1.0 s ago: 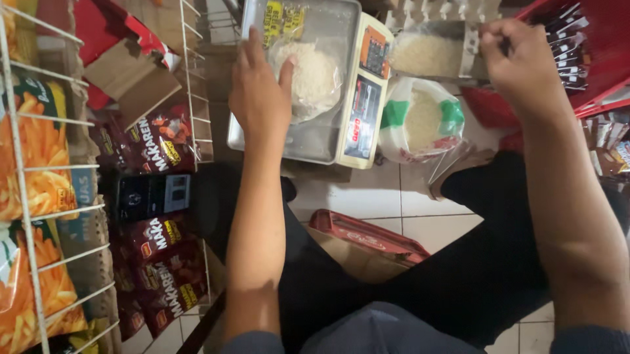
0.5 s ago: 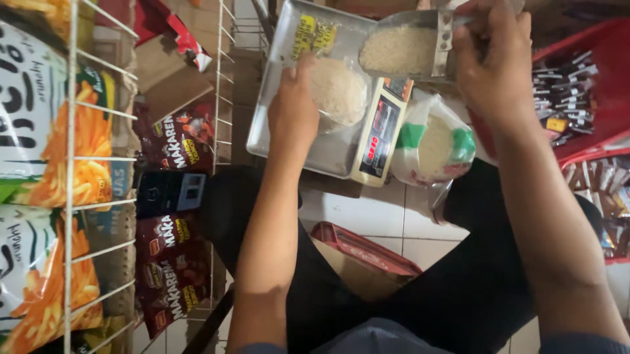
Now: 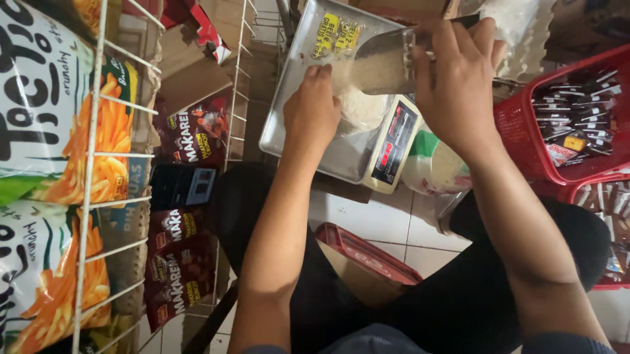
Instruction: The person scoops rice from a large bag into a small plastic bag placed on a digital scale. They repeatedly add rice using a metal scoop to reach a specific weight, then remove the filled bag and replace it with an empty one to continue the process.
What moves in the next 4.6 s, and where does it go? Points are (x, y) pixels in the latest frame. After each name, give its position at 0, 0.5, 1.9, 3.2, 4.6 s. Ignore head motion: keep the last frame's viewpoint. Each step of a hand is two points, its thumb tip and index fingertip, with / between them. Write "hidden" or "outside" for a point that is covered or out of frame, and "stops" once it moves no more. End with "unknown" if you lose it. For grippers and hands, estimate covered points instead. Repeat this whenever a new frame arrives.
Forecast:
metal rice scoop: (396, 59) (399, 61) (390, 64) (397, 46) (454, 153)
left hand: (332, 97)/(325, 66) (322, 94)/(329, 64) (326, 102)/(332, 63) (335, 105)/(333, 54) (411, 216)/(438, 201)
right hand: (429, 58)/(428, 34) (432, 59)/(431, 36) (418, 67)/(417, 50) (408, 75)/(387, 57) (459, 164)/(457, 160)

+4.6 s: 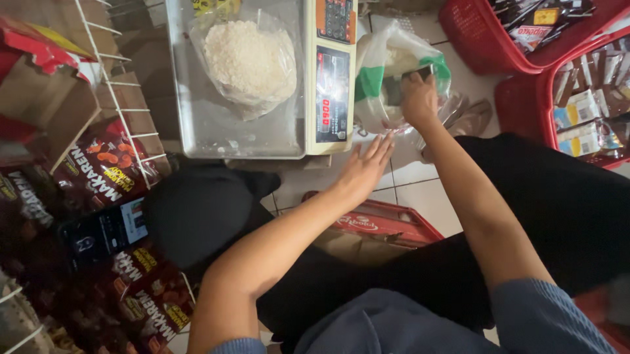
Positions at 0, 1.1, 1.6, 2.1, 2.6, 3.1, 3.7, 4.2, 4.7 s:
metal rice scoop: (399, 84) (441, 84) (413, 39) (320, 35) (257, 46) (240, 43) (259, 37) (229, 48) (252, 39)
left hand: (369, 170)/(390, 145) (370, 151)/(384, 123) (341, 94)/(345, 46) (248, 99)/(182, 47) (254, 113)/(194, 50) (253, 115)/(198, 51) (246, 114)/(198, 53) (222, 112)/(197, 60) (230, 106)/(190, 55)
right hand: (407, 94)/(404, 90) (469, 81)/(464, 82) (448, 27)/(445, 26) (357, 12)/(361, 19) (282, 32)/(290, 33) (266, 21)/(278, 25) (292, 13)/(303, 15) (252, 35)/(262, 35) (285, 7)/outside

